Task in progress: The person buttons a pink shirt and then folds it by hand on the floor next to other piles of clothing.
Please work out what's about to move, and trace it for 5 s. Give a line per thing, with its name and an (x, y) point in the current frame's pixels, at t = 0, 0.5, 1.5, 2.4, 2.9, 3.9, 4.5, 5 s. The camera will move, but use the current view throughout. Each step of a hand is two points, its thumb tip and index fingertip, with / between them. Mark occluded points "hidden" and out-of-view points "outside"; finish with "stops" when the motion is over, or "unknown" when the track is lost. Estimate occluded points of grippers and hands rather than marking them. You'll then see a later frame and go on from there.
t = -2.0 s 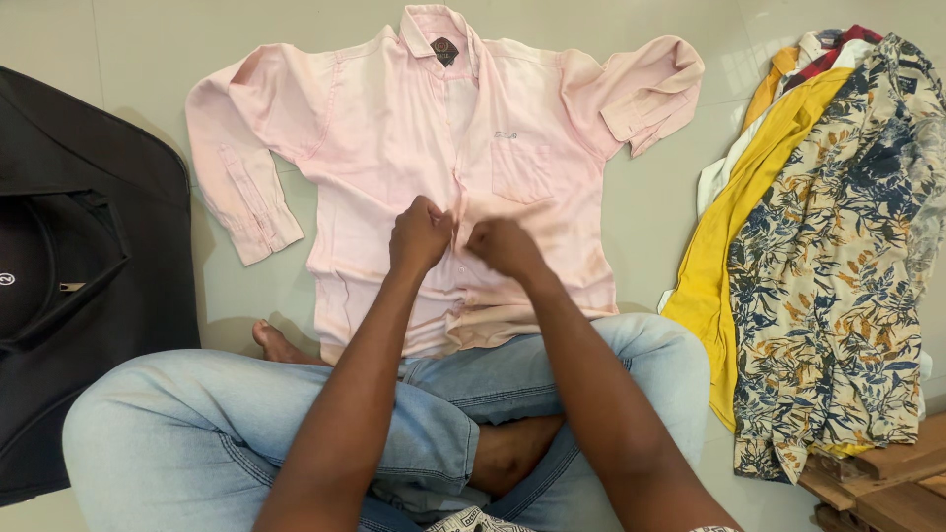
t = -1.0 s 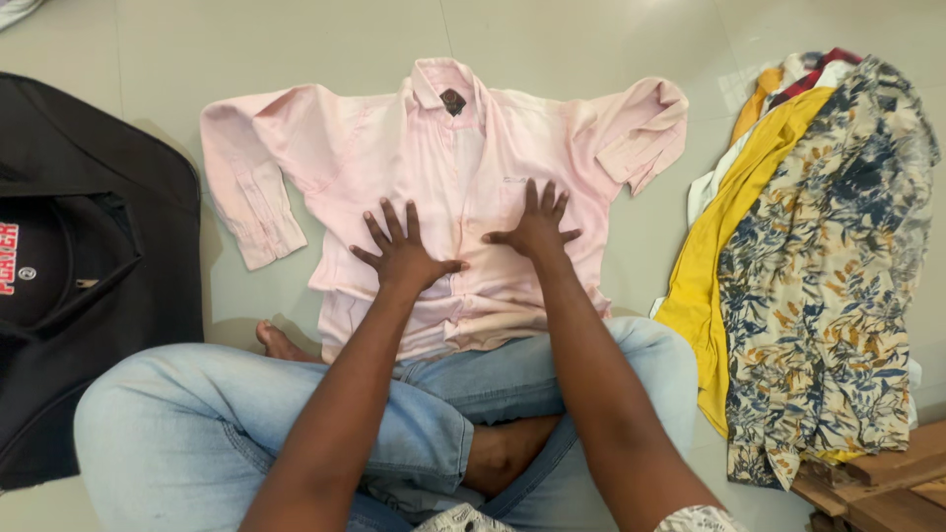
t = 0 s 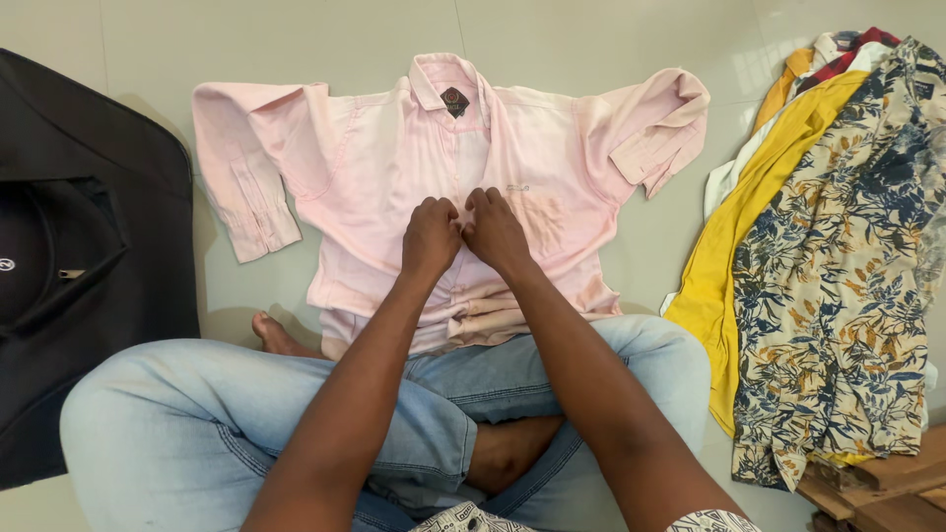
right hand: (467, 227)/(472, 208) (463, 231)/(464, 226) (474, 224)/(477, 216) (467, 225)/(463, 230) (469, 222)/(468, 228) (472, 223)/(475, 214) stops

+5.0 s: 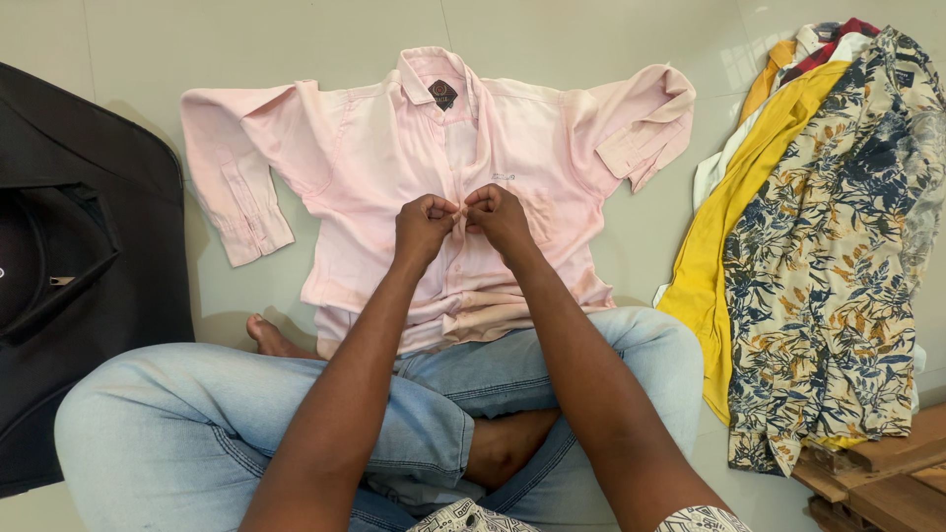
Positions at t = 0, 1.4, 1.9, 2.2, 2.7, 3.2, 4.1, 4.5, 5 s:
pink button-up shirt: (455, 219) (456, 220) (456, 220) (455, 223) (451, 226) (450, 242) (454, 238) (456, 234) (450, 244)
left hand: (457, 215)/(453, 212) (453, 212)/(449, 213) (454, 213)/(450, 212) (450, 216)/(445, 210) (465, 245)/(404, 187) (452, 239)/(429, 210) (457, 110)/(439, 105) (458, 100)/(446, 86) (451, 204)/(434, 169)
right hand: (465, 209)/(468, 204) (460, 219)/(462, 211) (462, 222)/(463, 215) (460, 232)/(467, 217) (478, 235)/(520, 167) (483, 219)/(499, 201) (460, 241)/(480, 226) (462, 241)/(483, 231) (465, 232)/(488, 222)

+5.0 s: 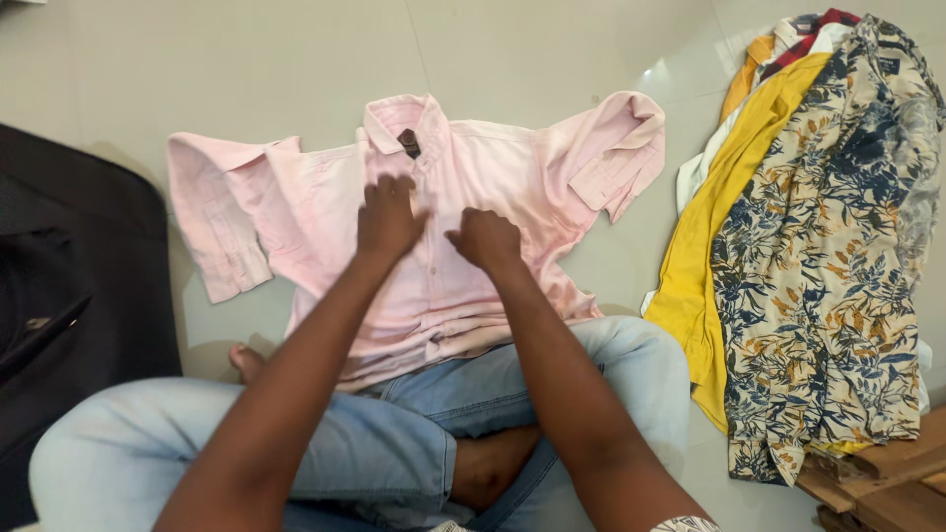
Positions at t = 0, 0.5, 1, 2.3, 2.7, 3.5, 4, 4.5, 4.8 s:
left hand: (430, 215)/(410, 181) (421, 266)/(387, 226) (419, 227)/(414, 220) (420, 224)/(417, 220) (419, 223)/(415, 219) (419, 219)/(413, 215) (418, 218)/(407, 214) (420, 217)/(421, 212) (418, 220)/(416, 212)
right hand: (447, 242)/(470, 230) (444, 255)/(466, 239) (431, 229)/(433, 215) (427, 223)/(425, 232) (425, 217)/(425, 222) (424, 217)/(425, 222) (425, 219)/(429, 222) (428, 217)/(431, 208) (429, 215)/(433, 206)

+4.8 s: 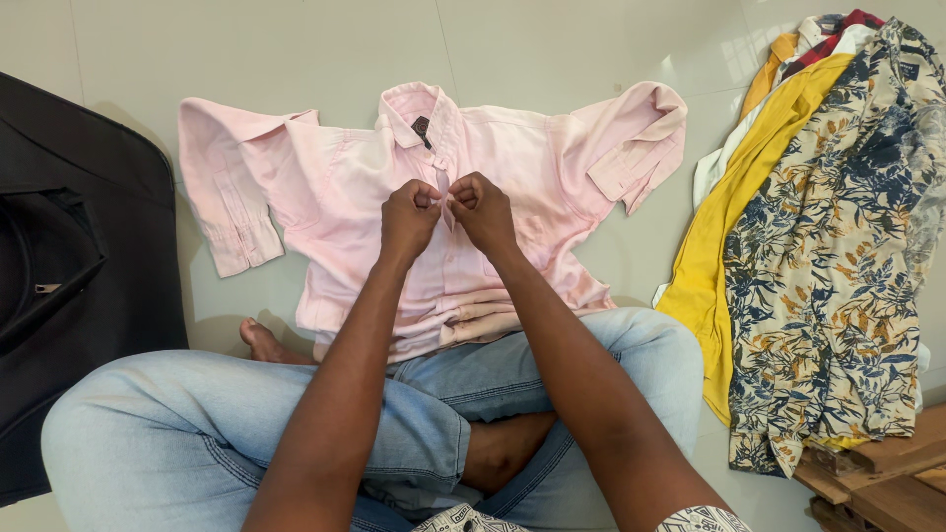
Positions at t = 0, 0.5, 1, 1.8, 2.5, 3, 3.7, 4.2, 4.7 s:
pink button-up shirt: (445, 244) (444, 244) (445, 242) (447, 240) (448, 240) (447, 241) (446, 226) (436, 217) (407, 181)
left hand: (439, 205)/(437, 197) (442, 202)/(437, 196) (445, 201)/(437, 199) (443, 197)/(443, 199) (441, 197)/(433, 194) (440, 201)/(435, 192) (452, 214)/(436, 183) (434, 182)/(409, 141) (384, 114)/(352, 76)
right hand: (450, 202)/(455, 193) (451, 198)/(455, 193) (453, 196)/(456, 187) (450, 203)/(456, 190) (448, 207)/(449, 197) (448, 203)/(450, 198) (461, 181)/(469, 172) (606, 178)/(608, 153) (592, 188)/(592, 170)

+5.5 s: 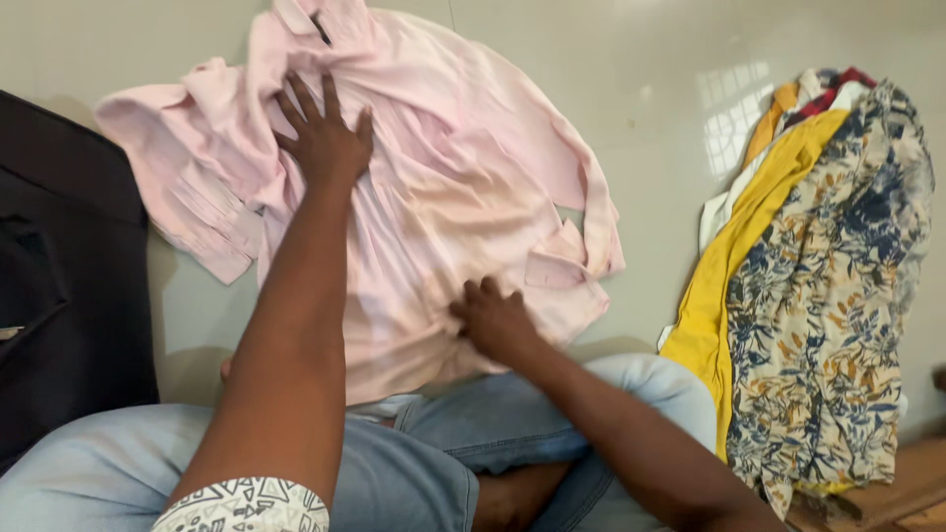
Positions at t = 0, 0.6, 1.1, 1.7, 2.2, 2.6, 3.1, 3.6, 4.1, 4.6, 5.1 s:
pink button-up shirt: (421, 199) (437, 162) (458, 187) (439, 160) (313, 320) (442, 179) (437, 171) (457, 206) (449, 215) (444, 214) (431, 209)
left hand: (370, 115)/(325, 76) (382, 174)/(313, 138) (256, 303)/(252, 210) (175, 194)/(143, 161) (67, 95)/outside (260, 153)/(204, 91) (372, 272)/(360, 227) (265, 335)/(278, 275) (332, 309)/(326, 222) (255, 158)/(218, 125) (257, 55)/(210, 7)
right hand: (466, 338)/(456, 307) (545, 190)/(546, 167) (514, 290)/(509, 271) (560, 251)/(562, 227) (518, 327)/(505, 316) (634, 161)/(610, 170) (629, 197)/(638, 171) (660, 274)/(668, 253) (539, 273)/(558, 182) (548, 223)/(565, 173) (558, 217)/(578, 171)

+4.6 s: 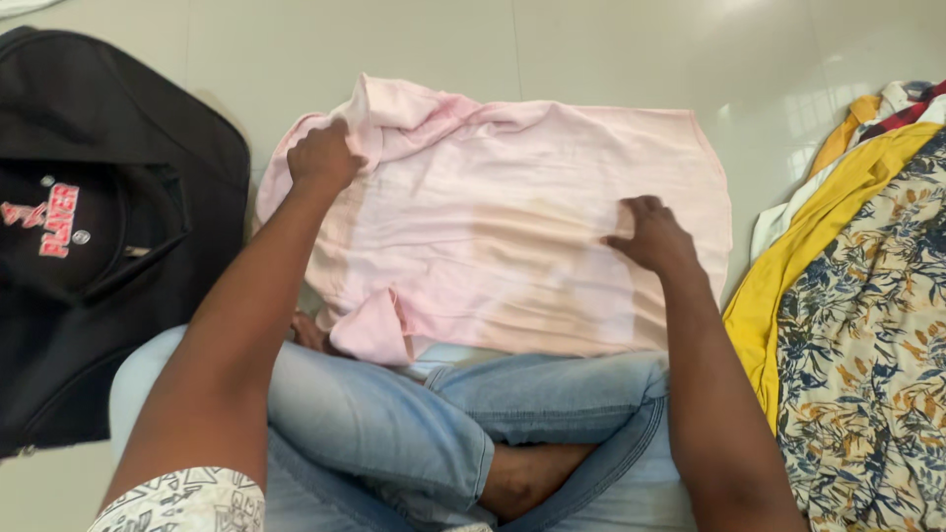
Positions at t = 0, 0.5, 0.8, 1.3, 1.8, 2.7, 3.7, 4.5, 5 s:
pink button-up shirt: (510, 225) (498, 220) (503, 212) (499, 181) (499, 181) (499, 181) (521, 199) stops
left hand: (364, 160)/(341, 131) (381, 81)/(355, 44) (385, 180)/(358, 132) (392, 141)/(369, 121) (415, 113)/(396, 64) (410, 141)/(393, 103) (365, 310)/(355, 299) (373, 249)/(367, 242) (367, 276)/(345, 221)
right hand: (604, 243)/(625, 201) (614, 240)/(637, 201) (637, 220)/(674, 193) (647, 169)/(684, 150) (568, 114)/(584, 83) (671, 169)/(690, 140) (663, 280)/(679, 295) (600, 304)/(605, 282) (711, 306)/(703, 300)

